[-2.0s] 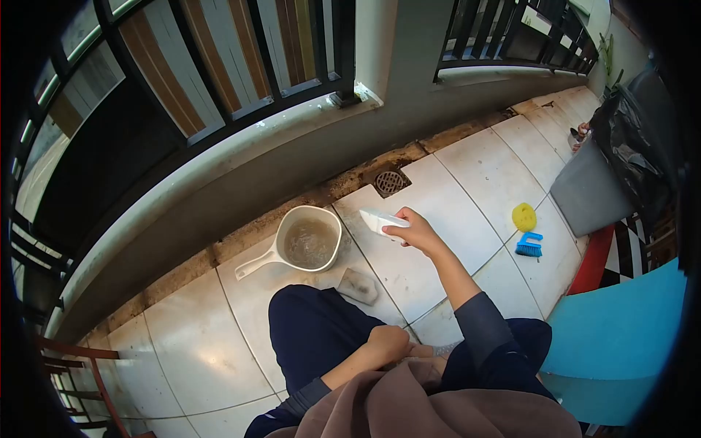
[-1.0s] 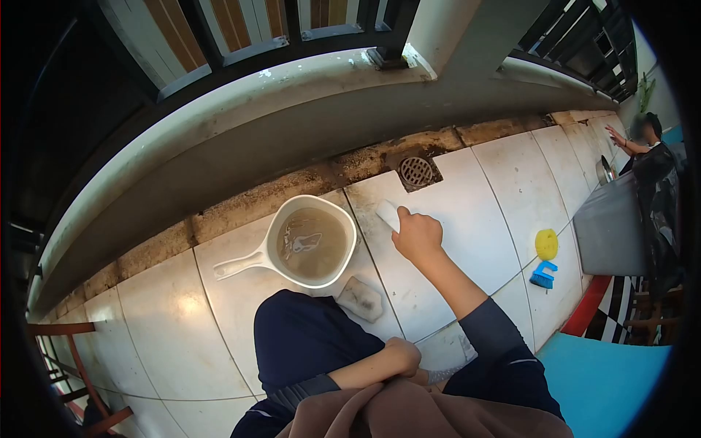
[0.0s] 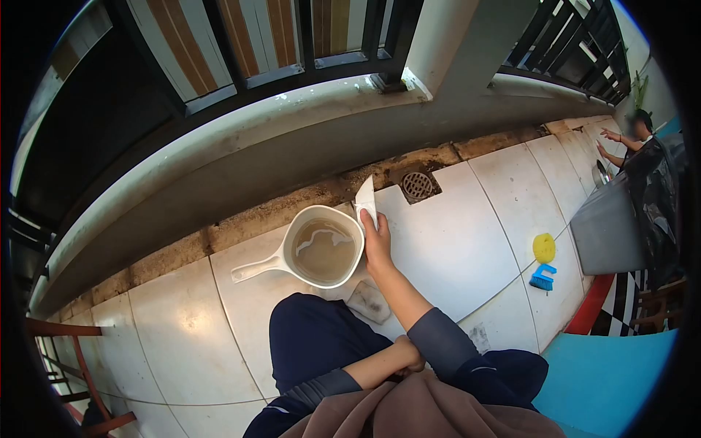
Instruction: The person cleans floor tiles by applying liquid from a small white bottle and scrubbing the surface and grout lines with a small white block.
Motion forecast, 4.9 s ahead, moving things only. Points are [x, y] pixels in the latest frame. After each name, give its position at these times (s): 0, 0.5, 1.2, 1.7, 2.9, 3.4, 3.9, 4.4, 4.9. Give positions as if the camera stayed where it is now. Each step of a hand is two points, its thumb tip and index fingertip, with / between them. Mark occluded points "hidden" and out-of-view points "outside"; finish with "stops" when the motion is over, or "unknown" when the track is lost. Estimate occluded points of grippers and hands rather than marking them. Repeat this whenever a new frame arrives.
white scrubbing block: [366, 201] [364, 217] [390, 247] [367, 207] [361, 202] [363, 206] [374, 226] [373, 226] [358, 198]
white plastic water dipper: [322, 247] [312, 252] [302, 255] stops
left hand: [413, 360]/[420, 360] [415, 364]/[433, 354] [408, 343]/[396, 341] [411, 342]/[400, 340] [408, 343]/[402, 341] [404, 345]/[404, 342] [405, 345]/[404, 342] [414, 344]/[402, 342] [400, 344]/[403, 340]
right hand: [365, 211]/[364, 212] [359, 227]/[364, 227] [391, 264]/[405, 248] [369, 220]/[379, 207] [365, 216]/[377, 205] [366, 221]/[379, 209] [377, 242]/[389, 228] [376, 243]/[389, 228] [361, 211]/[373, 199]

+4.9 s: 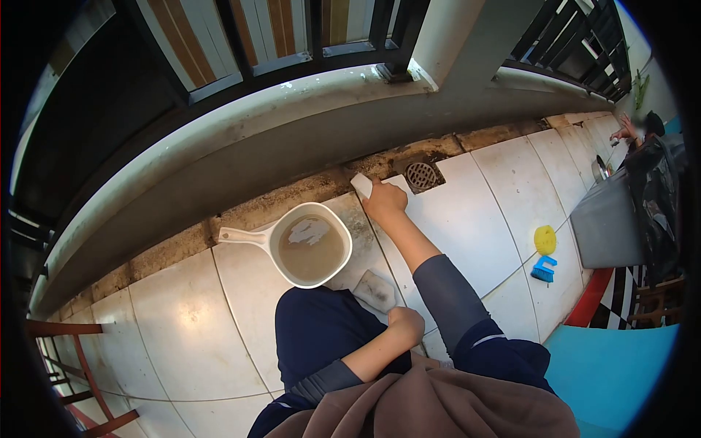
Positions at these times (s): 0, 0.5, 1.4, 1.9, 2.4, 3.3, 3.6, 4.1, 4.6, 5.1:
white scrubbing block: [364, 187] [385, 227] [385, 226] [379, 220] [388, 225] [378, 196] [386, 217] [379, 203] [393, 240] [366, 190]
left hand: [406, 334]/[409, 330] [416, 336]/[409, 335] [411, 333]/[405, 331] [404, 335]/[407, 331] [406, 336]/[409, 332] [410, 335]/[408, 332] [419, 332]/[407, 330] stops
right hand: [366, 200]/[379, 189] [388, 243]/[401, 231] [389, 244]/[400, 230] [384, 236]/[395, 224] [390, 242]/[403, 227] [386, 210]/[394, 197] [391, 235]/[401, 220] [391, 218]/[395, 207] [397, 260]/[409, 246] [374, 204]/[384, 190]

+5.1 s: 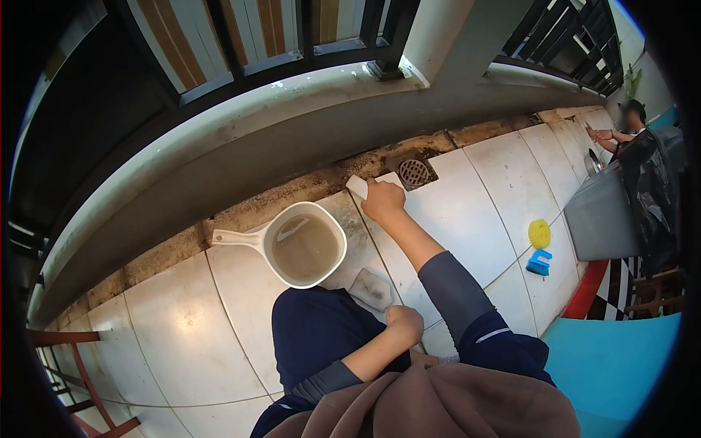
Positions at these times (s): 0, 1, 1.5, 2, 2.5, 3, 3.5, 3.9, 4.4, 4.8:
white scrubbing block: [359, 188] [371, 183] [365, 194] [364, 191] [374, 183] [371, 196] [373, 199] [373, 206] [381, 205] [383, 216]
right hand: [368, 202]/[377, 188] [375, 197]/[385, 184] [378, 208]/[381, 195] [372, 207]/[379, 193] [378, 200]/[387, 186] [380, 212]/[389, 197] [378, 215]/[389, 201] [382, 223]/[391, 207] [392, 220]/[396, 205] [396, 231]/[402, 216]

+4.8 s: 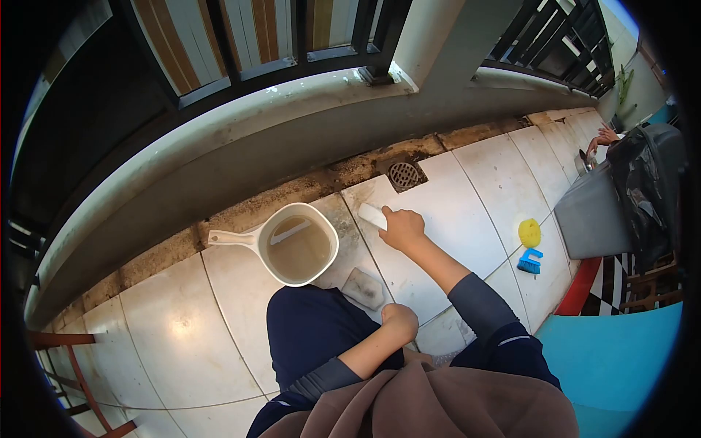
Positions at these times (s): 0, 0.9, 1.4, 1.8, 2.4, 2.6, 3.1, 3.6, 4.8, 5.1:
white scrubbing block: [373, 217] [396, 250] [370, 187] [402, 245] [388, 195] [401, 226] [383, 194] [376, 207] [464, 303] [480, 330]
left hand: [412, 331]/[401, 328] [410, 332]/[400, 329] [401, 331]/[400, 329] [401, 333]/[401, 331] [400, 330]/[400, 328] [400, 333]/[400, 331] [401, 329]/[399, 329] [400, 333]/[400, 331] [424, 328]/[413, 326] [462, 352]/[457, 341]
right hand: [387, 231]/[392, 216] [400, 268]/[413, 253] [375, 203]/[386, 189] [407, 264]/[419, 250] [395, 210]/[403, 194] [410, 242]/[417, 229] [389, 209]/[398, 192] [382, 223]/[393, 209] [464, 326]/[472, 308] [475, 350]/[497, 331]

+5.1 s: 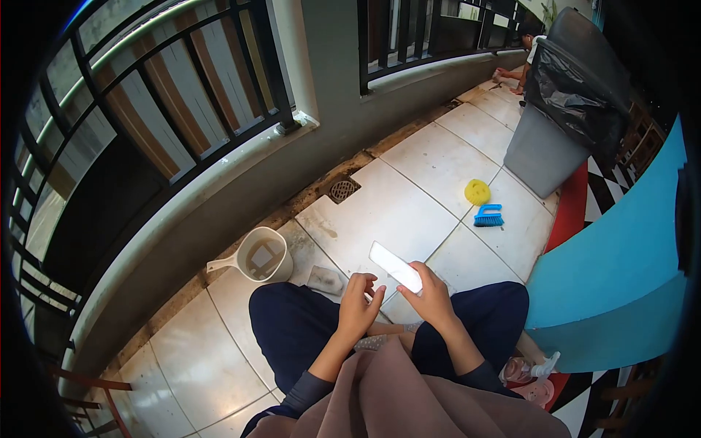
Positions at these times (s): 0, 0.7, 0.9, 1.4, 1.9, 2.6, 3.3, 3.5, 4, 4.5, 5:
white scrubbing block: [395, 267] [391, 288] [394, 290] [395, 301] [402, 269] [406, 253] [361, 266] [376, 293] [366, 288] [355, 276] [382, 292]
left hand: [384, 290]/[376, 281] [382, 296]/[377, 292] [389, 300]/[384, 279] [386, 307]/[393, 288] [355, 279]/[350, 274] [336, 269]/[344, 270] [323, 273]/[330, 276] [326, 269]/[333, 272] [319, 275]/[325, 278] [328, 274]/[333, 277] [345, 276]/[351, 279]
right hand: [402, 287]/[414, 265] [404, 306]/[404, 281] [406, 307]/[406, 281] [398, 314]/[403, 292] [402, 281]/[409, 266] [407, 267]/[410, 253] [370, 277]/[368, 264] [386, 303]/[382, 289] [380, 299]/[373, 286] [367, 289]/[362, 277] [399, 295]/[390, 288]

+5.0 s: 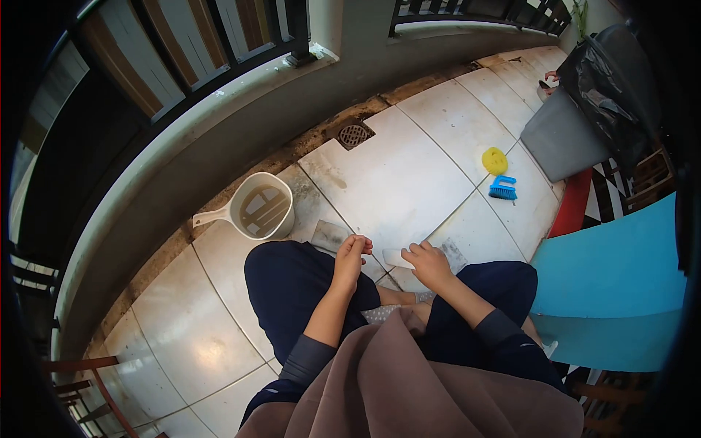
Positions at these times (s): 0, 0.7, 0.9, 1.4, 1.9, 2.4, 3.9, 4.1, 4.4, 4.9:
white scrubbing block: [399, 258] [404, 266] [404, 263] [406, 263] [416, 255] [402, 269] [425, 235] [406, 243] [390, 251] [379, 243]
left hand: [363, 239]/[370, 243] [373, 242]/[379, 248] [373, 244]/[380, 250] [378, 245]/[384, 252] [378, 245]/[383, 252] [385, 244]/[389, 252] [361, 235]/[365, 248] [375, 239]/[371, 259] [412, 294]/[387, 305] [412, 295]/[389, 308]
right hand: [417, 263]/[409, 255] [421, 266]/[414, 262] [421, 267]/[415, 261] [423, 266]/[416, 260] [430, 263]/[423, 255] [421, 274]/[414, 267] [431, 249]/[433, 235] [416, 257]/[415, 241] [404, 261]/[401, 245] [391, 257]/[387, 239]

